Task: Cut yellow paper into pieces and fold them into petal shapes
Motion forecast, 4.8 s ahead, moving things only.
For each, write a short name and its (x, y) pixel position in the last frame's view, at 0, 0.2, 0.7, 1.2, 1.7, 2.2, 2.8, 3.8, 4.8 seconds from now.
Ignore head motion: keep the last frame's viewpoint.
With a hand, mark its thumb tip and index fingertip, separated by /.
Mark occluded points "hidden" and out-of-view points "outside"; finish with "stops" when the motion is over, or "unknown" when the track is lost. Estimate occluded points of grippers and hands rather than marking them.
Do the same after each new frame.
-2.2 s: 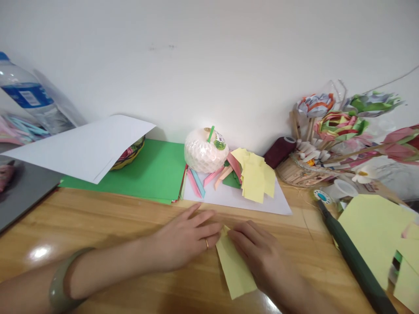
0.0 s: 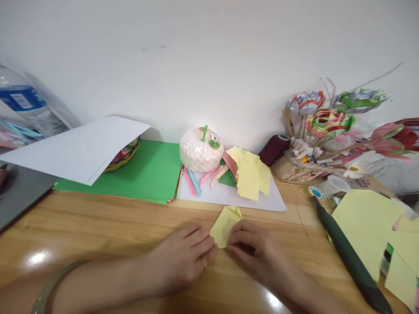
yellow paper piece folded into a petal: (225, 226) (225, 225) (224, 225) (224, 225) (221, 229) (231, 254) (226, 261) (226, 262) (221, 231)
left hand: (210, 255)/(213, 253) (210, 255)/(211, 255) (209, 253)/(213, 252) (211, 254)/(213, 251) (208, 247)/(213, 238) (203, 246)/(221, 246) (206, 242)/(219, 238) (203, 242)/(218, 235) (206, 238)/(201, 236)
right hand: (231, 244)/(232, 255) (231, 238)/(233, 251) (231, 235)/(233, 248) (236, 233)/(233, 240) (224, 269)/(215, 261) (229, 229)/(226, 229) (232, 236)/(226, 239) (233, 245)/(220, 238) (243, 244)/(238, 241)

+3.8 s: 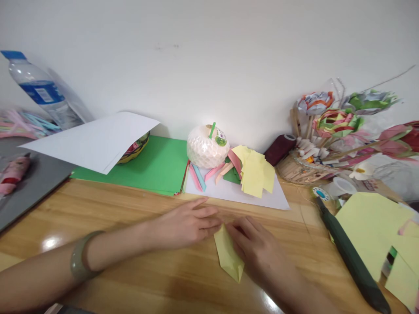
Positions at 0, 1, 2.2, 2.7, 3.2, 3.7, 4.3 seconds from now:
yellow paper piece folded into a petal: (228, 253) (225, 224) stops
left hand: (208, 233)/(222, 228) (211, 230)/(206, 228) (211, 224)/(211, 229) (208, 223)/(208, 227) (205, 222)/(209, 224) (207, 228)/(216, 228) (203, 234)/(204, 239)
right hand: (236, 238)/(224, 230) (245, 238)/(241, 234) (239, 228)/(243, 237) (239, 226)/(240, 237) (239, 226)/(238, 230) (242, 238)/(227, 235) (254, 237)/(239, 244)

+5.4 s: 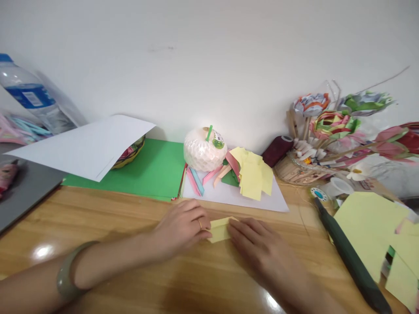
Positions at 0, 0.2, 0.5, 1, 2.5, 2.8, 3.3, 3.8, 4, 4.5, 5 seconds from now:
yellow paper piece folded into a petal: (221, 229) (221, 225) (222, 224) (222, 223) (222, 219) (223, 220) (219, 221) (225, 223) (225, 227) (222, 227) (221, 224)
left hand: (213, 234)/(209, 229) (213, 240)/(210, 227) (209, 224)/(207, 223) (210, 220)/(210, 222) (210, 219)/(219, 220) (210, 231)/(221, 226) (206, 240)/(217, 227) (206, 237)/(213, 233) (209, 236)/(214, 236) (213, 226)/(208, 230) (210, 221)/(209, 226)
right hand: (237, 244)/(225, 230) (237, 240)/(228, 229) (237, 236)/(228, 222) (239, 235)/(231, 234) (237, 226)/(227, 218) (239, 238)/(225, 223) (232, 254)/(219, 221) (249, 233)/(238, 220) (238, 239)/(231, 232) (234, 235)/(233, 236) (233, 223)/(232, 230)

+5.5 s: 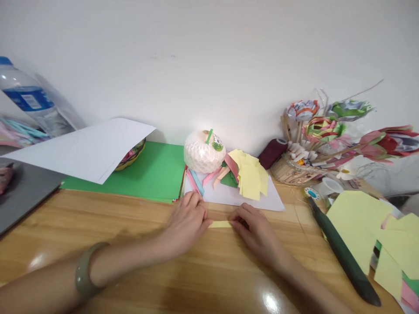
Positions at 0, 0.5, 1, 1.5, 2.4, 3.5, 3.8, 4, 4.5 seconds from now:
yellow paper piece folded into a petal: (221, 224) (222, 224) (222, 226) (222, 224) (223, 220) (198, 187) stops
yellow paper rectangle with a lengthwise crease: hidden hidden hidden hidden hidden (251, 178) (244, 182) (223, 222) (220, 224)
flat yellow paper rectangle: hidden hidden hidden hidden hidden hidden hidden (226, 220) (216, 211)
left hand: (209, 219)/(204, 220) (207, 219)/(209, 222) (210, 225)/(212, 226) (217, 229)/(210, 235) (211, 218)/(213, 223) (210, 215)/(214, 210) (213, 227)/(222, 224) (211, 220)/(219, 216) (212, 243)/(216, 217)
right hand: (234, 220)/(233, 225) (236, 221)/(230, 221) (225, 226)/(221, 226) (229, 241)/(222, 242) (237, 222)/(235, 232) (252, 196)/(249, 185) (257, 203)/(249, 199) (244, 223)/(237, 232) (242, 228)/(233, 229)

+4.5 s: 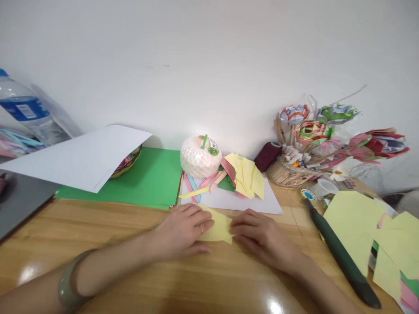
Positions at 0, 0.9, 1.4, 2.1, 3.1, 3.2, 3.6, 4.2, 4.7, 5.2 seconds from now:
yellow paper rectangle with a lengthwise crease: (217, 229) (217, 285) (221, 280) (215, 229) (216, 226) (217, 226) (216, 226) (216, 225) (221, 223) (220, 224)
flat yellow paper rectangle: (213, 215) (194, 218) (226, 200) (262, 179) stops
left hand: (209, 249)/(213, 222) (202, 266)/(214, 270) (203, 266)/(215, 263) (203, 226)/(210, 227) (197, 221)/(197, 218) (196, 220)/(196, 219) (197, 217)/(195, 219) (197, 217)/(196, 219) (205, 224)/(215, 225) (209, 245)/(215, 231)
right hand: (239, 233)/(230, 234) (219, 270)/(202, 240) (261, 222)/(253, 209) (227, 245)/(219, 234) (234, 229)/(236, 229) (234, 228)/(236, 228) (236, 226)/(236, 229) (236, 225)/(237, 232) (236, 221)/(234, 224) (215, 273)/(228, 223)

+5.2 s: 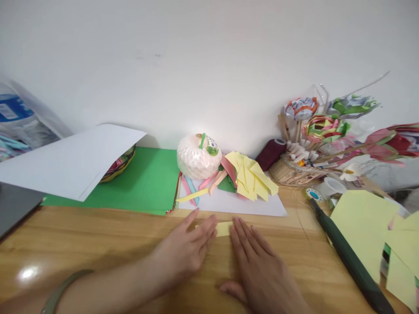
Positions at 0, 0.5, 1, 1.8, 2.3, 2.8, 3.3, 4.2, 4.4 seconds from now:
yellow paper rectangle with a lengthwise crease: (221, 229) (218, 230) (219, 230) (223, 223) (214, 224) (223, 230) (226, 237) (231, 227) (230, 225)
left hand: (209, 252)/(216, 236) (204, 257)/(208, 236) (197, 261)/(201, 236) (203, 248)/(217, 235) (213, 247)/(220, 243) (205, 235)/(221, 226) (210, 246)/(221, 252) (207, 245)/(216, 244) (205, 247)/(215, 247)
right hand: (216, 283)/(229, 228) (213, 290)/(217, 230) (231, 282)/(239, 226) (240, 237)/(233, 232) (222, 274)/(213, 261) (228, 245)/(216, 224) (235, 242)/(229, 247) (228, 245)/(229, 254) (229, 241)/(231, 251)

